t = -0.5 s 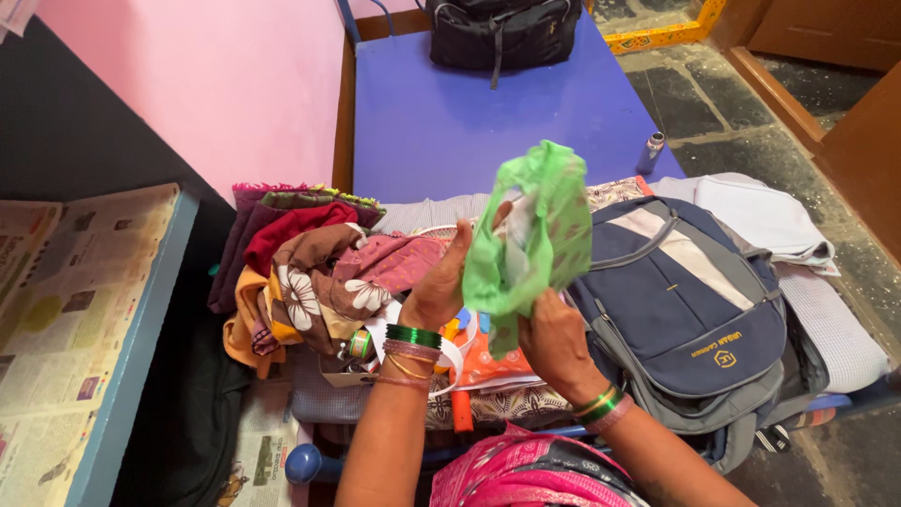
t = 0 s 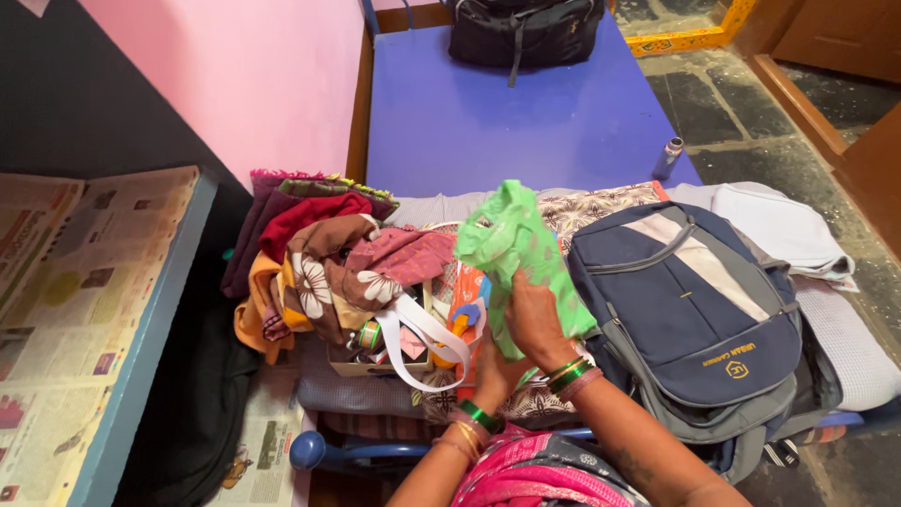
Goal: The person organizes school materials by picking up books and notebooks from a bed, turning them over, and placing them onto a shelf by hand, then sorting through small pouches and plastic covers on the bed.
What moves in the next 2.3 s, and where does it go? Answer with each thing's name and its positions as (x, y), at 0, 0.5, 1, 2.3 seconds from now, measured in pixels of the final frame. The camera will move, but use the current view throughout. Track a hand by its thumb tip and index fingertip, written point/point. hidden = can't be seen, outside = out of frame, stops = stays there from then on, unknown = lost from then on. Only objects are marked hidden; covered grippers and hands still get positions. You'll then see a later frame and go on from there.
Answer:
green polka-dot plastic bag: (521, 275) (495, 311) (523, 316) (526, 328)
left hand: (535, 355)/(497, 316) (491, 359)/(490, 341) (501, 357)/(492, 336) (496, 383)/(489, 349)
right hand: (513, 295)/(517, 271) (545, 304)/(565, 279) (576, 321)/(581, 310) (490, 347)/(475, 316)

